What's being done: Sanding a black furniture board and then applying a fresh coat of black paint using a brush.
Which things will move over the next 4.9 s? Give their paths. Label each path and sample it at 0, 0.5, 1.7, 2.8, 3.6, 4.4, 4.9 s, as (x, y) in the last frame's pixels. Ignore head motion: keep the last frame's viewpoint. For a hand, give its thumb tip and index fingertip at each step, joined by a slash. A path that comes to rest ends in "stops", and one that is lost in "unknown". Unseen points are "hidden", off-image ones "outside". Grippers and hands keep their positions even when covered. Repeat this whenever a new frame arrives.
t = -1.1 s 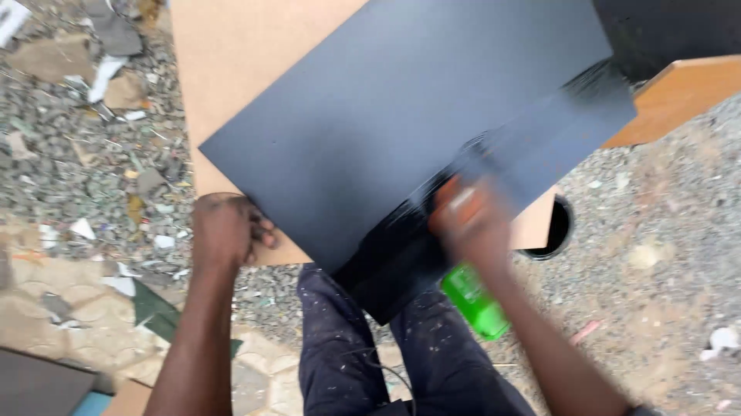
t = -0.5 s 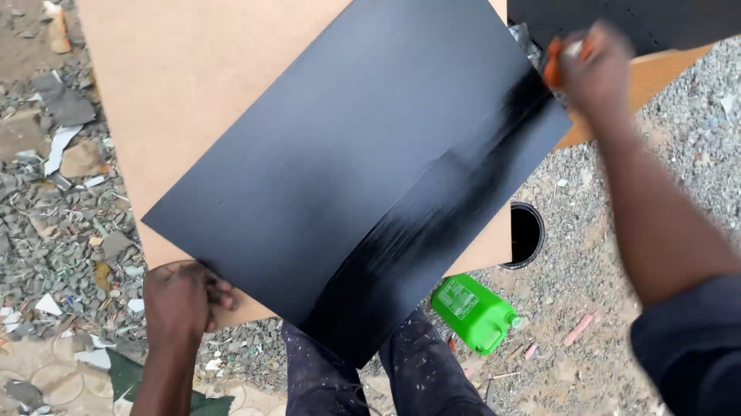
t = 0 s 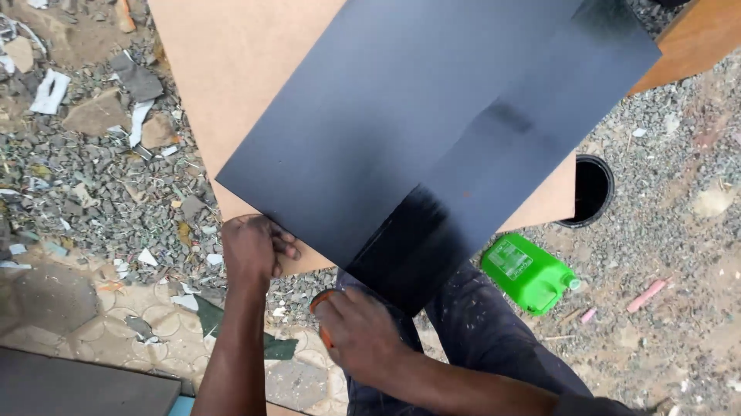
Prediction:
orange paint applicator pad: (325, 314) hidden (391, 171) (575, 193) (554, 194) (563, 200) (668, 308)
left hand: (273, 230)/(288, 235) (266, 236)/(286, 243) (267, 234)/(276, 243) (589, 245)/(577, 241) (578, 235)/(567, 228) (576, 248)/(566, 242) (693, 344)/(675, 330)

